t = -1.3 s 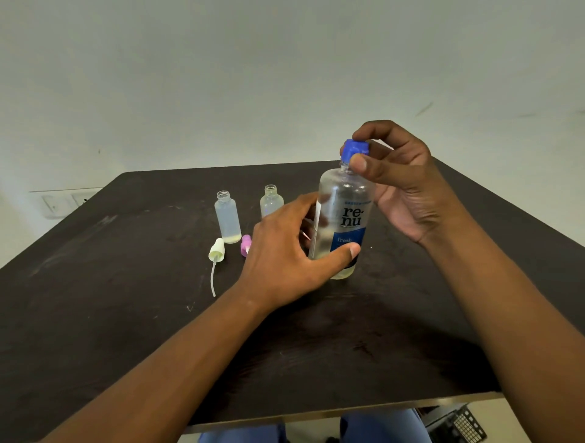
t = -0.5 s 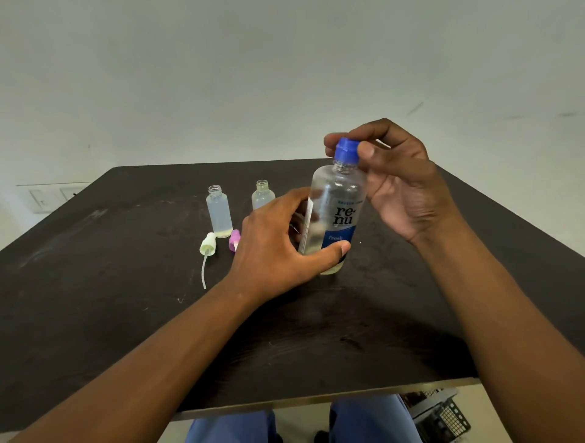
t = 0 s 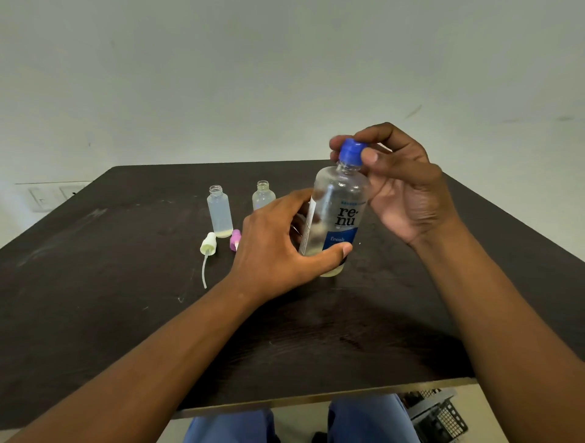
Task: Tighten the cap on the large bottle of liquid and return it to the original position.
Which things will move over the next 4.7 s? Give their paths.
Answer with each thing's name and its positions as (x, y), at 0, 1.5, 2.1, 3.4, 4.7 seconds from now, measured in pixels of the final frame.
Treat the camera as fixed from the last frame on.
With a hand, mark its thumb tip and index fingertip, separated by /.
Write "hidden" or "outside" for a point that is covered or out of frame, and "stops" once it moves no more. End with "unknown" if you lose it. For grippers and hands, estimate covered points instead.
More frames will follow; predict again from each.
large clear Renu bottle: (335, 216) (339, 219) (342, 221) (356, 202) (400, 151)
blue bottle cap: (352, 153) (356, 153) (353, 154) (344, 137) (404, 119)
left hand: (349, 241)/(325, 194) (351, 243)/(326, 194) (350, 242)/(327, 195) (349, 228)/(324, 185) (398, 263)/(396, 220)
right hand: (360, 160)/(358, 143) (353, 164)/(357, 142) (358, 153)/(352, 141) (342, 185)/(327, 152) (382, 147)/(408, 128)

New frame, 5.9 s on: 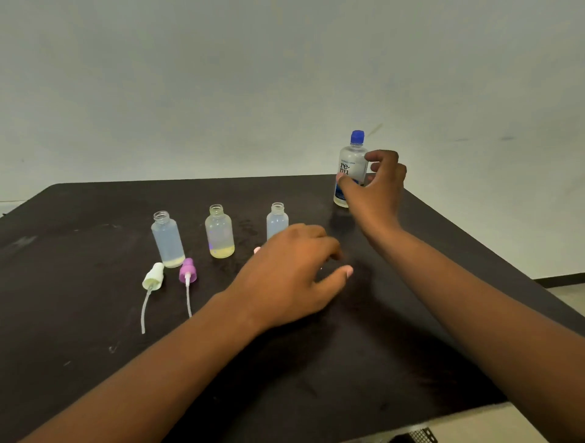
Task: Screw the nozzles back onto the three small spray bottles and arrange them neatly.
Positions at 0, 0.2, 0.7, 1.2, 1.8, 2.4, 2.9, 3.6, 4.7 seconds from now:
pink spray nozzle: (258, 249) (258, 249) (258, 249) (265, 260) (309, 195) (333, 168) (311, 180) (306, 184) (287, 207)
small slim clear bottle: (277, 224) (277, 224) (277, 224) (277, 224) (277, 224) (277, 234) (276, 234) (291, 244) (279, 244)
left hand: (351, 265)/(337, 259) (288, 244)/(288, 244) (226, 207)/(240, 192) (252, 212)/(258, 197) (273, 220)/(261, 198) (278, 223)/(263, 197) (281, 227)/(272, 207) (303, 238)/(288, 218) (292, 232)/(284, 215)
right hand: (341, 175)/(368, 158) (314, 187)/(333, 175) (240, 264)/(251, 253) (259, 259)/(262, 250) (307, 190)/(322, 195) (329, 175)/(347, 158) (311, 188)/(322, 166) (310, 194)/(321, 167) (283, 215)/(293, 194)

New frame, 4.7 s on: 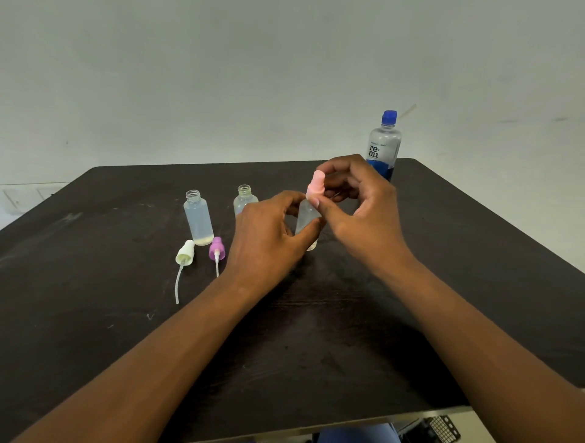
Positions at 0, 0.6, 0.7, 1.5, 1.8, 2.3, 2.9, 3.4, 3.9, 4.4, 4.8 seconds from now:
purple spray nozzle: (217, 250) (217, 250) (217, 250) (217, 250) (217, 250) (217, 250) (217, 250) (217, 250) (217, 250) (217, 250) (233, 252)
left hand: (320, 212)/(312, 195) (324, 219)/(312, 197) (322, 217)/(312, 197) (322, 218)/(311, 197) (321, 217)/(310, 196) (323, 217)/(311, 196) (320, 220)/(310, 195) (276, 188)/(282, 178) (212, 154)/(226, 147) (186, 149)/(203, 144) (198, 151)/(213, 144)
right hand: (311, 194)/(322, 173) (306, 194)/(323, 177) (304, 192)/(320, 176) (307, 196)/(317, 175) (306, 199)/(318, 177) (311, 197)/(313, 172) (305, 205)/(312, 182) (320, 194)/(324, 169) (332, 172)/(351, 154) (211, 264)/(218, 255) (218, 258)/(228, 253)

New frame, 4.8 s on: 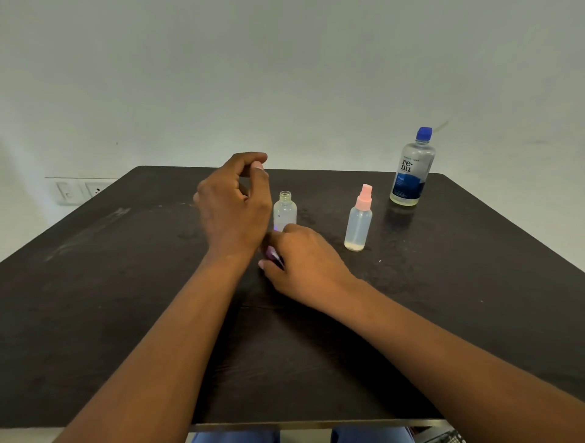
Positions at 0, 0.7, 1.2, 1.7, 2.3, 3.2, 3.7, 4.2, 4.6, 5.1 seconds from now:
purple spray nozzle: (272, 253) (336, 175) (355, 159) (349, 160) (322, 186) (324, 191) stops
small clear bottle with purple print: (285, 214) (287, 211) (312, 226) (319, 223) (313, 216) stops
left hand: (254, 159)/(266, 153) (299, 208)/(286, 204) (331, 218)/(310, 203) (337, 216)/(319, 198) (319, 208)/(321, 195) (326, 206)/(323, 196) (326, 204)/(321, 198) (319, 207)/(319, 197) stops
right hand: (259, 258)/(268, 253) (332, 179)/(337, 165) (354, 168)/(362, 154) (348, 170)/(354, 157) (315, 195)/(320, 181) (309, 199)/(332, 177) (311, 197)/(335, 173) (316, 195)/(325, 167) (319, 197)/(325, 167) (317, 202)/(318, 178)

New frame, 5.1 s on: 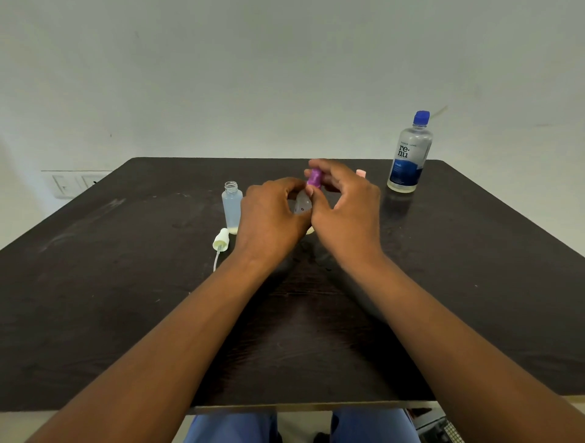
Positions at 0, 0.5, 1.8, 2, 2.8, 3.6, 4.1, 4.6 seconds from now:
purple spray nozzle: (315, 178) (309, 183) (302, 188) stops
white spray nozzle: (221, 241) (221, 241) (221, 238) (221, 238) (265, 211) (299, 170) (310, 159) (278, 193)
small clear bottle with purple print: (303, 205) (297, 205) (299, 216) stops
small slim clear bottle: (232, 207) (232, 207) (232, 207) (232, 207) (232, 207) (235, 210) (256, 221) (267, 227)
left hand: (312, 194)/(312, 183) (306, 201)/(304, 183) (241, 213)/(221, 224) (234, 233)/(205, 246) (264, 225)/(253, 206) (244, 204)/(237, 192) (268, 221)/(260, 200) (280, 226)/(270, 197)
right hand: (309, 189)/(311, 165) (297, 194)/(302, 174) (306, 179)/(308, 170) (293, 191)/(295, 181) (271, 209)/(272, 205) (305, 173)/(311, 165) (315, 162)/(323, 147) (282, 194)/(283, 175)

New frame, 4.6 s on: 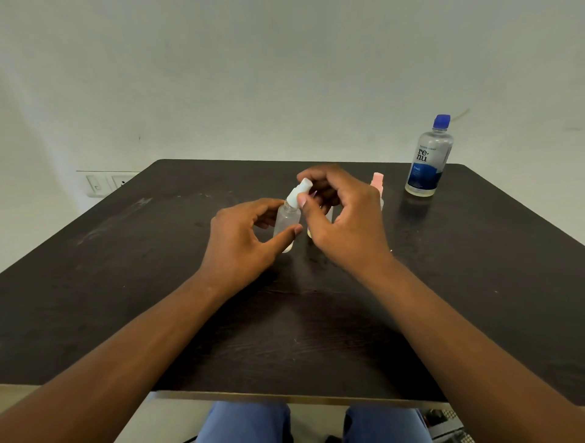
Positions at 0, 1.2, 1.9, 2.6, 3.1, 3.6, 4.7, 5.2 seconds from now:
left hand: (299, 226)/(290, 198) (303, 227)/(295, 201) (303, 227)/(295, 200) (302, 226)/(295, 201) (304, 229)/(298, 201) (295, 228)/(296, 199) (302, 228)/(286, 209) (303, 227)/(276, 213)
right hand: (302, 195)/(304, 177) (288, 195)/(304, 175) (286, 204)/(299, 184) (292, 206)/(294, 177) (292, 206)/(292, 177) (287, 208)/(288, 182) (286, 210)/(292, 186) (280, 209)/(290, 186)

